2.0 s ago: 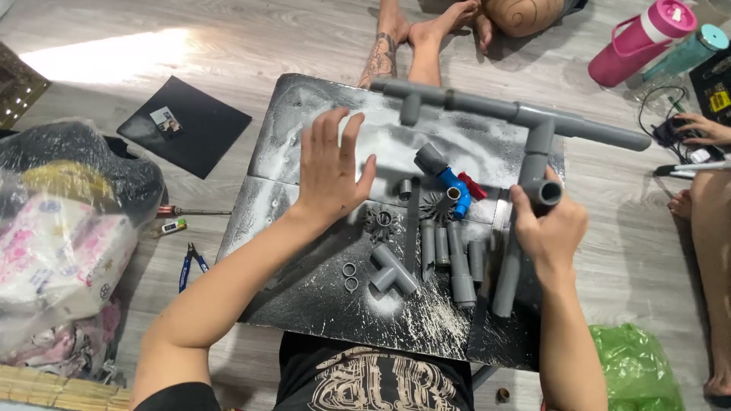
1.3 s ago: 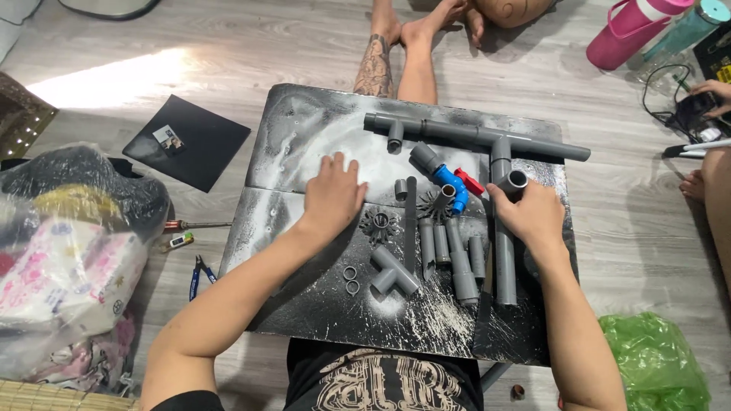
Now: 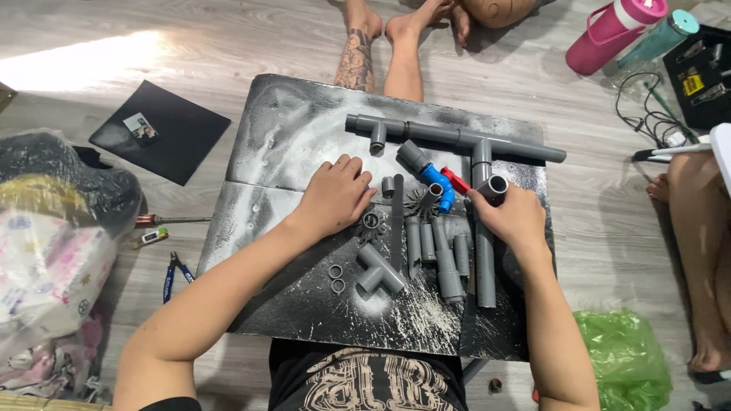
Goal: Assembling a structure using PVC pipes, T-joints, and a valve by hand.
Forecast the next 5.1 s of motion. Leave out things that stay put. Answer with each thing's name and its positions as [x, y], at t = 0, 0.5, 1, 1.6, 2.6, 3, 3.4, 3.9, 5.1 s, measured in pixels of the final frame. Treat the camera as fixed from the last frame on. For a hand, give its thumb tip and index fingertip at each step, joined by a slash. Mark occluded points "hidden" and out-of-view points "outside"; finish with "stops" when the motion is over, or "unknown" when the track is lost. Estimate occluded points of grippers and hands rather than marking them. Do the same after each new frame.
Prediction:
gray PVC T-joint: [378, 269] [378, 269] [378, 269] [378, 269] [378, 269] [379, 273] [386, 265] [387, 258] [329, 158]
left hand: [373, 187]/[360, 186] [375, 191]/[363, 187] [373, 195]/[360, 188] [373, 188]/[361, 184] [374, 184]/[363, 182] [380, 283]/[377, 239] [379, 276]/[383, 250] [382, 270]/[383, 250] [340, 159]/[326, 152]
right hand: [470, 194]/[491, 204] [473, 194]/[494, 202] [465, 187]/[490, 178] [463, 188]/[487, 181] [469, 188]/[489, 168] [468, 188]/[486, 172] [470, 186]/[487, 173] [469, 186]/[484, 174] [474, 187]/[493, 175]

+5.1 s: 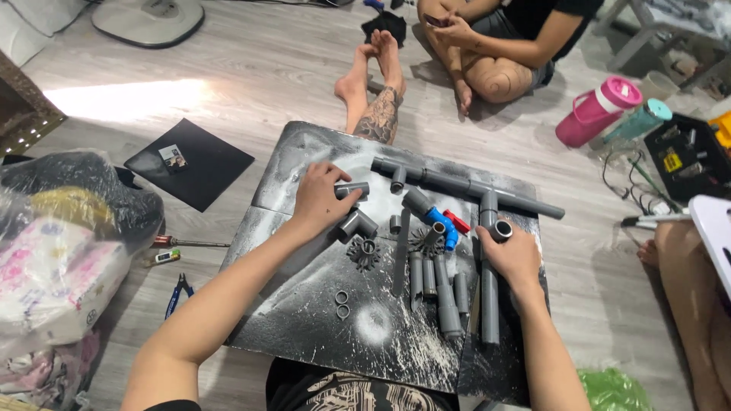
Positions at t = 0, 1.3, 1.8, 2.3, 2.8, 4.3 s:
gray PVC pipe assembly: [489, 199] [492, 184] [489, 184] [488, 184] [487, 184] [479, 198]
gray PVC elbow: [358, 223] [336, 161] [338, 173] [336, 176] [338, 174] [350, 163]
left hand: [361, 191]/[347, 184] [352, 165]/[355, 149] [350, 180]/[358, 165] [365, 179]/[362, 170] [361, 176]/[359, 170] [362, 211]/[361, 206]

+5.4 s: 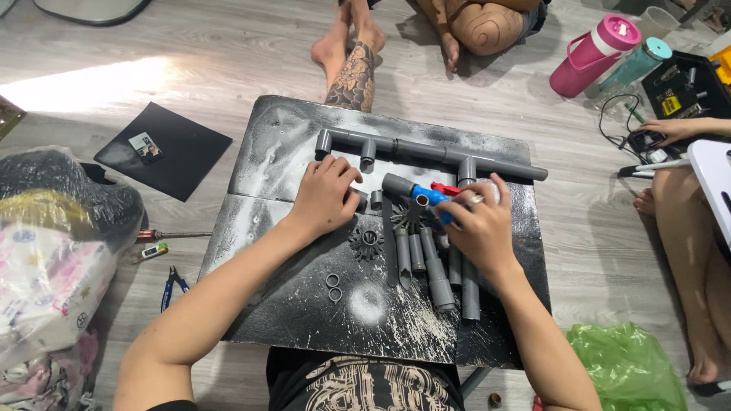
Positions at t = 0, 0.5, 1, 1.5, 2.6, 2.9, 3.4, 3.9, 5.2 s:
blue valve with red handle: [432, 196] [431, 228] [424, 239] [429, 220] [421, 215] [433, 239] [429, 233] [416, 247] [431, 230]
gray PVC threaded adapter: [399, 185] [395, 222] [394, 226] [385, 221] [379, 219] [393, 239] [391, 235] [380, 241] [389, 213]
left hand: [355, 189]/[359, 183] [400, 226]/[413, 199] [401, 234]/[405, 208] [401, 223]/[399, 201] [398, 230]/[386, 206] [409, 254]/[403, 223] [403, 241]/[398, 214] [394, 256]/[393, 229] [396, 225]/[393, 185]
right hand: [442, 211]/[441, 205] [443, 242]/[435, 244] [426, 246]/[428, 226] [467, 231]/[464, 188] [440, 230]/[457, 190] [439, 248]/[445, 205] [436, 243]/[432, 207] [420, 254]/[417, 242] [446, 241]/[433, 240]

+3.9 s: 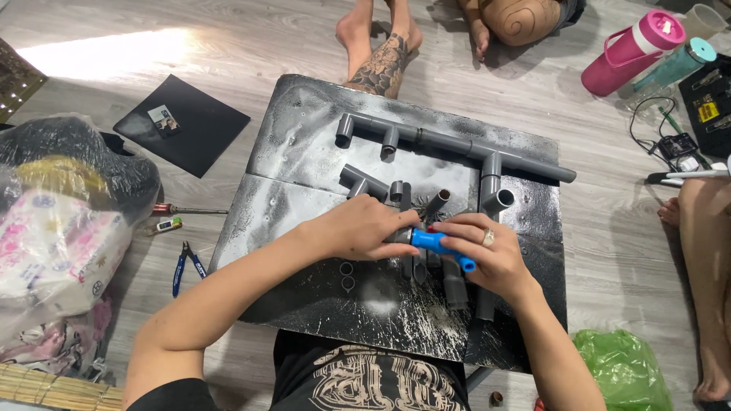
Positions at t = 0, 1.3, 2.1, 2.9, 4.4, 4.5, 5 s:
blue valve with red handle: [437, 243] [455, 227] [460, 222] [458, 225] [445, 215] [442, 218] [435, 228]
gray PVC threaded adapter: [401, 234] [413, 206] [417, 202] [398, 198] [401, 207] [399, 210] [388, 223]
left hand: [413, 250]/[413, 222] [419, 219]/[419, 177] [412, 211]/[412, 179] [399, 174]/[391, 194] [417, 223]/[418, 198] [424, 226]/[422, 202] [414, 236]/[417, 215]
right hand: [440, 251]/[439, 239] [469, 240]/[455, 237] [476, 229]/[462, 227] [478, 231]/[461, 235] [481, 223]/[451, 224] [474, 228]/[447, 229] [465, 241]/[445, 236]

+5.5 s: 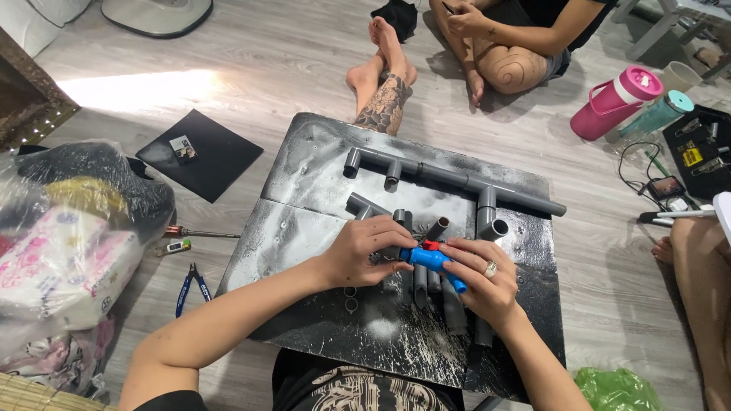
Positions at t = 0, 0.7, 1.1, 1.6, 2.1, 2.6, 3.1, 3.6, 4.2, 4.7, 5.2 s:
blue valve with red handle: [429, 258] [430, 255] [434, 261] [434, 253] [434, 258] [433, 247] [430, 274] [436, 265] [431, 253] [433, 269] [436, 278]
gray PVC threaded adapter: [391, 252] [390, 248] [393, 254] [390, 249] [393, 256] [387, 245] [392, 269] [391, 258] [387, 249] [397, 270] [394, 268]
left hand: [413, 262]/[416, 246] [413, 263]/[416, 242] [414, 266]/[418, 245] [412, 259]/[415, 239] [414, 271]/[417, 247] [411, 261]/[410, 236] [410, 283]/[417, 258] [416, 275]/[416, 250] [410, 255]/[401, 243] [414, 279]/[412, 258] [413, 270]/[404, 269]
right hand: [451, 273]/[439, 260] [456, 260]/[438, 259] [442, 270]/[444, 250] [469, 254]/[464, 238] [457, 260]/[457, 245] [453, 268]/[454, 260] [449, 269]/[445, 263] [452, 270]/[449, 234] [449, 270]/[465, 253] [457, 259]/[448, 238] [442, 285]/[444, 252]

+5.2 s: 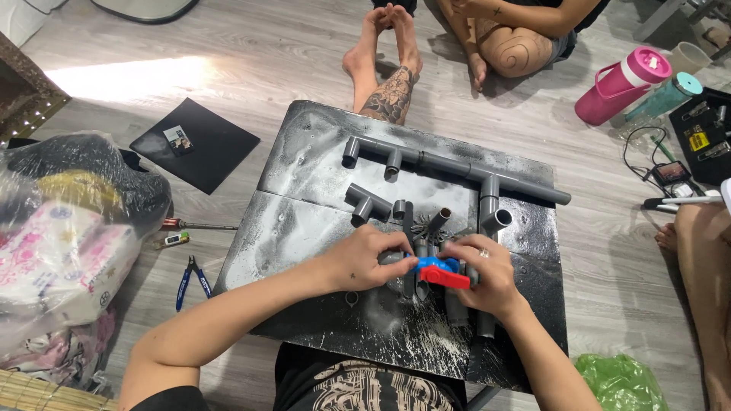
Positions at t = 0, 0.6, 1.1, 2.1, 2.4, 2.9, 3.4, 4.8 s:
blue valve with red handle: [437, 269] [437, 266] [441, 275] [431, 274] [436, 266] [430, 255] [437, 294] [426, 273]
gray PVC threaded adapter: [395, 259] [398, 265] [405, 274] [393, 264] [403, 268] [402, 259] [400, 285] [397, 268]
left hand: [414, 261]/[405, 260] [411, 272]/[407, 254] [417, 283]/[413, 262] [408, 282]/[409, 257] [415, 278]/[423, 250] [419, 270]/[420, 246] [419, 304]/[416, 282] [412, 276]/[402, 259]
right hand: [444, 276]/[446, 243] [450, 304]/[461, 231] [448, 281]/[452, 273] [435, 285]/[438, 252] [445, 261]/[441, 221] [435, 265]/[435, 239] [450, 272]/[437, 265] unknown

